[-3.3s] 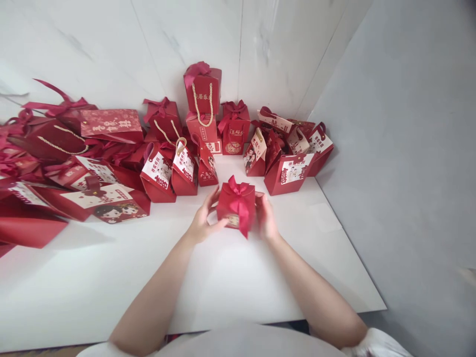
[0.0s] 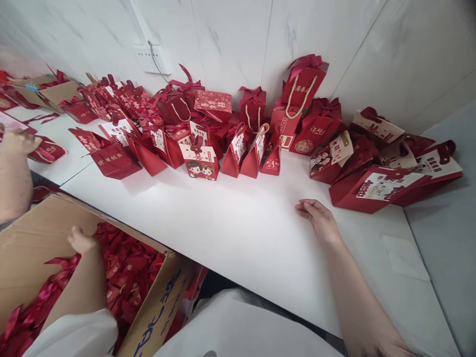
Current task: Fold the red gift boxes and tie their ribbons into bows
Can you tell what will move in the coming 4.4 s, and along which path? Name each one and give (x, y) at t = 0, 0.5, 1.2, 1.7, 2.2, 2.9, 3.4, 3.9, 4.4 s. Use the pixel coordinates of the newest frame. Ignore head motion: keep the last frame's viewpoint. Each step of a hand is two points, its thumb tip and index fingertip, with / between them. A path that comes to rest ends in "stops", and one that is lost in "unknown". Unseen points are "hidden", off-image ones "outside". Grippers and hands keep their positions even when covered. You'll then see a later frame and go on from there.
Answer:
red gift box with gold round emblem, ribbon bow and cord handles: (314, 130) (314, 130) (314, 130) (314, 130) (321, 118) (303, 186) (296, 195) (299, 203) (296, 203)
right hand: (305, 202)/(302, 203) (301, 200)/(297, 201) (300, 197)/(295, 199) (300, 195)/(295, 198) (299, 195)/(294, 197) (338, 192)/(325, 179) (331, 196)/(323, 200) (344, 192)/(341, 182) (302, 213)/(306, 211)

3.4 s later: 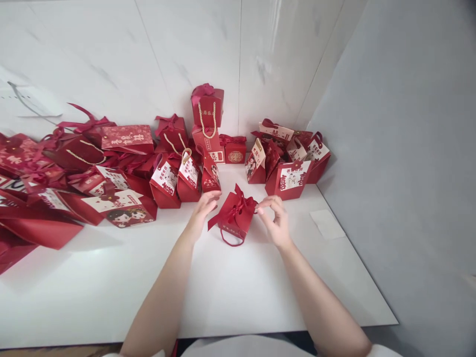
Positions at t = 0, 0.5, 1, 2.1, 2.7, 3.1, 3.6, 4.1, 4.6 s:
red gift box with gold round emblem, ribbon bow and cord handles: (236, 215) (241, 222) (238, 223) (239, 223) (238, 226) (237, 228) (236, 229) (240, 232) (242, 232)
left hand: (215, 201)/(220, 194) (228, 212)/(223, 190) (231, 216)/(239, 206) (228, 217)/(217, 227) (220, 214)/(210, 229) (234, 213)/(237, 203) (224, 213)/(231, 204) (225, 219)/(231, 216) (233, 214)/(232, 220)
right hand: (258, 209)/(256, 213) (268, 201)/(265, 191) (241, 235)/(243, 231) (253, 216)/(256, 220) (252, 207)/(253, 212) (250, 221)/(245, 209) (249, 215)/(243, 210) (249, 213)/(243, 211) (249, 211)/(243, 211)

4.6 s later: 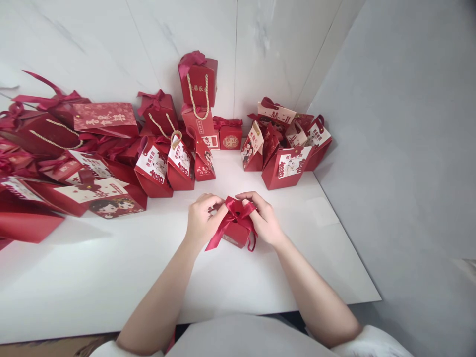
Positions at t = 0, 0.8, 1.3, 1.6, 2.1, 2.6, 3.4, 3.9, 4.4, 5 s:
left hand: (227, 204)/(226, 210) (222, 196)/(221, 205) (226, 205)/(232, 210) (242, 213)/(235, 203) (243, 220)/(240, 198) (243, 221)/(240, 198) (234, 221)/(236, 208) (231, 220)/(233, 220) (226, 214)/(233, 209) (223, 208)/(220, 213)

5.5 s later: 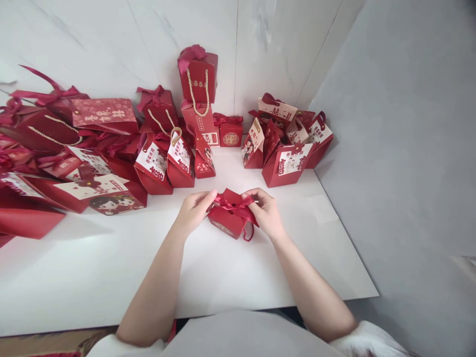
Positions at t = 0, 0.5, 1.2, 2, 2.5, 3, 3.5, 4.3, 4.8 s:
left hand: (217, 192)/(217, 207) (217, 211)/(224, 203) (220, 212)/(223, 212) (224, 213)/(221, 218) (221, 213)/(223, 216) (230, 210)/(228, 211) (228, 208)/(229, 208) (228, 202)/(229, 204) (225, 195)/(228, 194)

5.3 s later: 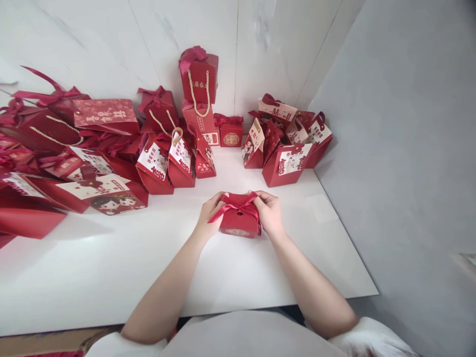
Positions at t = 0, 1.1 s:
red gift box with gold round emblem, ribbon bow and cord handles: (240, 214) (231, 214)
left hand: (227, 200)/(232, 203) (218, 209)/(229, 185)
right hand: (249, 192)/(247, 201) (240, 234)/(233, 237)

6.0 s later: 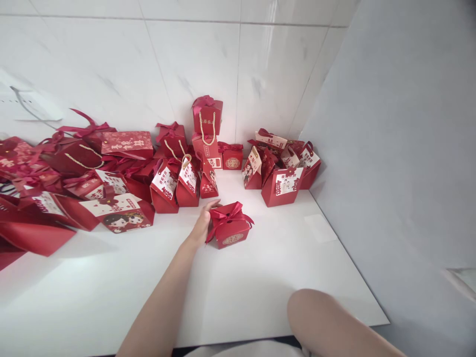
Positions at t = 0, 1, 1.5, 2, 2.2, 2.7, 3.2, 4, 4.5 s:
red gift box with gold round emblem, ribbon bow and cord handles: (231, 226) (233, 204) (230, 201) (226, 207) (224, 201) (231, 204) (234, 200) (232, 202) (235, 195)
left hand: (206, 210)/(219, 201) (228, 221)/(219, 199) (218, 212)/(218, 199) (212, 209)/(217, 200) (210, 209)/(212, 195) (215, 213)/(214, 194) (225, 216)/(219, 197) (218, 210)/(218, 195) (230, 220)/(222, 198)

